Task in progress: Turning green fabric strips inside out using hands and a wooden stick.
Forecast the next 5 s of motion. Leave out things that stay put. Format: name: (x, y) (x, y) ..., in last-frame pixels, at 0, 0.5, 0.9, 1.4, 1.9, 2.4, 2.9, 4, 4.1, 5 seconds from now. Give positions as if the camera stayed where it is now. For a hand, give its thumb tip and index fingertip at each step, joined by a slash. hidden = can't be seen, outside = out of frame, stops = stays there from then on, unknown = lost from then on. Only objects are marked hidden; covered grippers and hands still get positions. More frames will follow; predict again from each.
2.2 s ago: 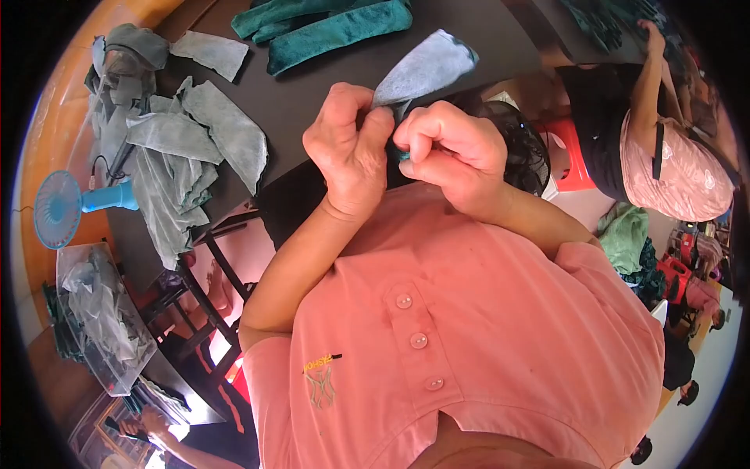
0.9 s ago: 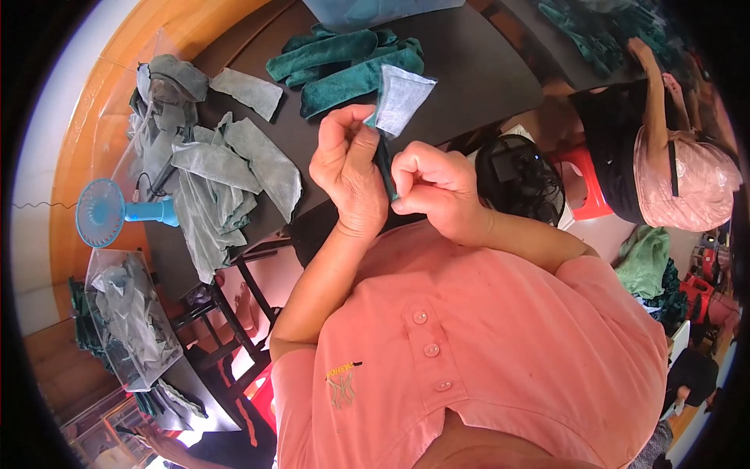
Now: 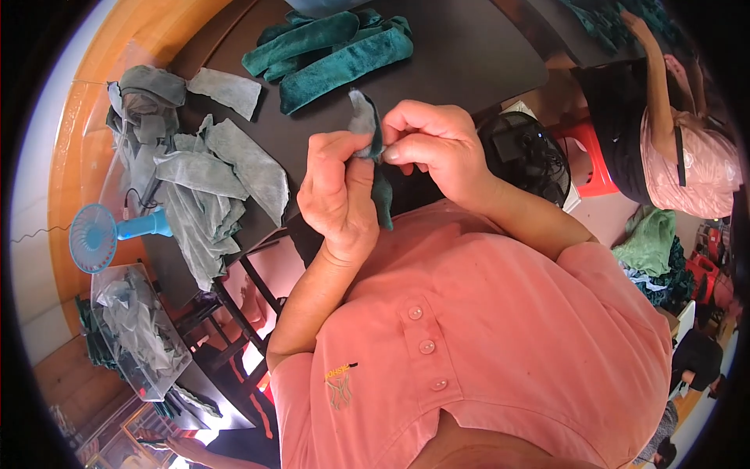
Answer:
green velvet fabric strip: (375, 152) (390, 169) (383, 168) (383, 168) (389, 181) (395, 180) (397, 175) (390, 185) (390, 185) (371, 169)
left hand: (360, 155)/(364, 138) (368, 159)/(372, 148) (368, 164)/(381, 144) (378, 163)/(377, 151) (384, 171)/(380, 158) (388, 178)/(400, 156) (384, 175)/(395, 159) (380, 179)/(386, 165) (381, 178)/(385, 166) (364, 160)/(369, 150)
right hand: (395, 153)/(395, 152) (406, 169)/(407, 166) (402, 188)/(405, 180) (401, 159)/(403, 157) (408, 177)/(411, 172) (415, 172)/(419, 169) (418, 162)/(416, 158) (413, 154)/(404, 149) (401, 157)/(392, 155) (384, 145)/(384, 145)

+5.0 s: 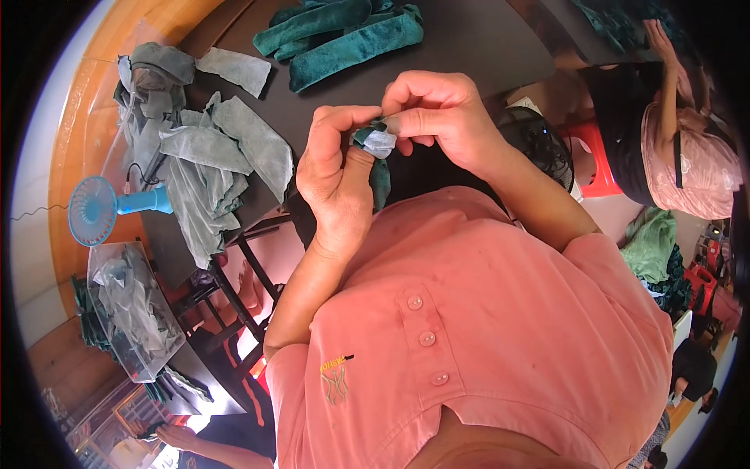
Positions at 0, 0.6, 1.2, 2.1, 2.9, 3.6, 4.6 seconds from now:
green velvet fabric strip: (376, 145) (378, 125) (359, 90) (382, 110) (331, 123) (315, 130) (350, 143)
left hand: (369, 137)/(375, 126) (367, 124)/(366, 117) (347, 97)/(350, 85) (379, 114)/(388, 110) (304, 133)/(402, 218) (302, 141)/(377, 185) (335, 143)/(388, 204)
right hand: (391, 122)/(391, 122) (397, 108)/(385, 99) (387, 85)/(376, 71) (396, 91)/(386, 86) (311, 88)/(309, 73) (362, 119)/(332, 97) (406, 134)/(393, 132)

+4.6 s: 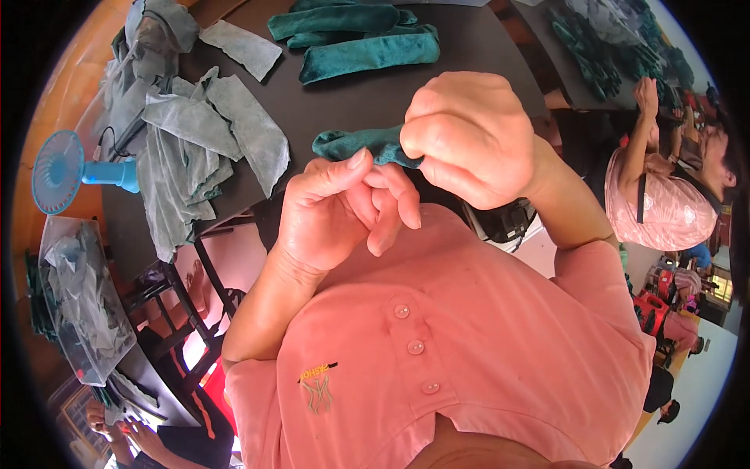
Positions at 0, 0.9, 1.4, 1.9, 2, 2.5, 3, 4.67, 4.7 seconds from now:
green velvet fabric strip: (373, 144) (389, 165) (491, 156) (498, 162) (488, 152) (370, 17) (361, 27) stops
green velvet fabric strip: (241, 48) (241, 48) (241, 48) (241, 48) (241, 48) (241, 48) (242, 48) (336, 134) (335, 134)
left hand: (350, 142)/(397, 211) (402, 206)/(421, 177) (357, 193)/(394, 109) (388, 153)/(411, 143) (371, 129)/(387, 136) (243, 29)/(249, 27) (236, 44)/(225, 50) (317, 140)/(322, 139) (313, 139)/(320, 139)
right hand: (426, 146)/(423, 142) (449, 158)/(439, 148) (552, 155)/(536, 129) (543, 159)/(526, 132) (534, 159)/(530, 132) (420, 28)/(418, 21) (356, 29)/(364, 25) (358, 124)/(350, 134) (357, 124)/(351, 135)

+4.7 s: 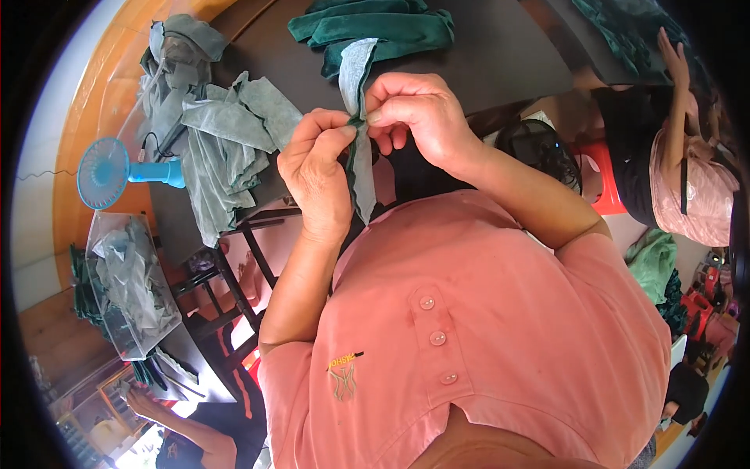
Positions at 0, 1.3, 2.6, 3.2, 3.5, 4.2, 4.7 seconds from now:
green velvet fabric strip: (359, 123) (363, 126) (390, 230) (423, 237) (424, 220) (408, 176) (391, 170)
left hand: (339, 130)/(346, 129) (346, 128)/(349, 122) (375, 234)/(382, 226) (415, 220)/(416, 215) (410, 221)/(419, 211) (399, 170)/(400, 169) (380, 174)/(387, 170)
right hand: (378, 113)/(374, 123) (383, 129)/(381, 128) (408, 209)/(408, 207) (438, 227)/(444, 220) (433, 200)/(424, 199) (426, 180)/(430, 172) (402, 172)/(414, 170)

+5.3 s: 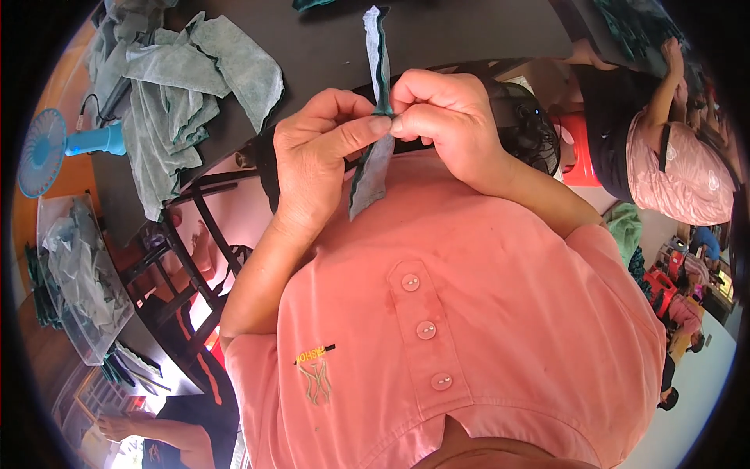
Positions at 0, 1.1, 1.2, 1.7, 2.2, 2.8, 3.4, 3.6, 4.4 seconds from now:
green velvet fabric strip: (382, 117) (390, 157) (394, 163) (383, 183) (401, 141) (392, 177) (391, 130) (387, 130) (396, 126)
left hand: (376, 121)/(370, 112) (375, 160)/(379, 151) (379, 160)/(385, 149) (386, 155)/(394, 147) (371, 144)/(384, 130) (390, 162)/(399, 154) (371, 146)/(372, 139) (375, 146)/(375, 141) (382, 143)/(384, 133)
right hand: (403, 121)/(411, 125) (390, 127)/(384, 127) (389, 131)/(390, 132) (379, 144)/(380, 138) (381, 97)/(396, 69) (394, 153)/(430, 130) (418, 109)/(446, 95) (397, 139)/(414, 132) (402, 144)/(412, 142)

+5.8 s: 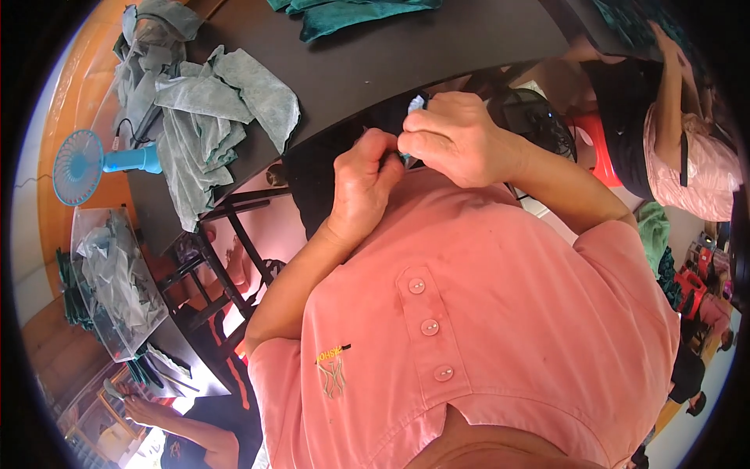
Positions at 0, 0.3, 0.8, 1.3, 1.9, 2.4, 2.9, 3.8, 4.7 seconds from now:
green velvet fabric strip: (407, 147) (407, 134) (397, 125) (398, 118) (371, 99) (347, 54) (356, 103) (367, 128) (412, 197)
left hand: (395, 159)/(395, 152) (394, 167)/(397, 163) (375, 153)/(384, 144) (396, 163)/(401, 160) (381, 146)/(393, 130) (339, 72)/(349, 54) (335, 101)/(325, 80) (327, 98)/(329, 78) (398, 192)/(399, 167)
right hand: (418, 155)/(424, 148) (420, 174)/(425, 165) (418, 176)/(424, 166) (420, 174)/(440, 165) (400, 163)/(420, 149) (375, 93)/(366, 90) (367, 135)/(369, 141) (366, 160)/(376, 181) (356, 153)/(354, 144)

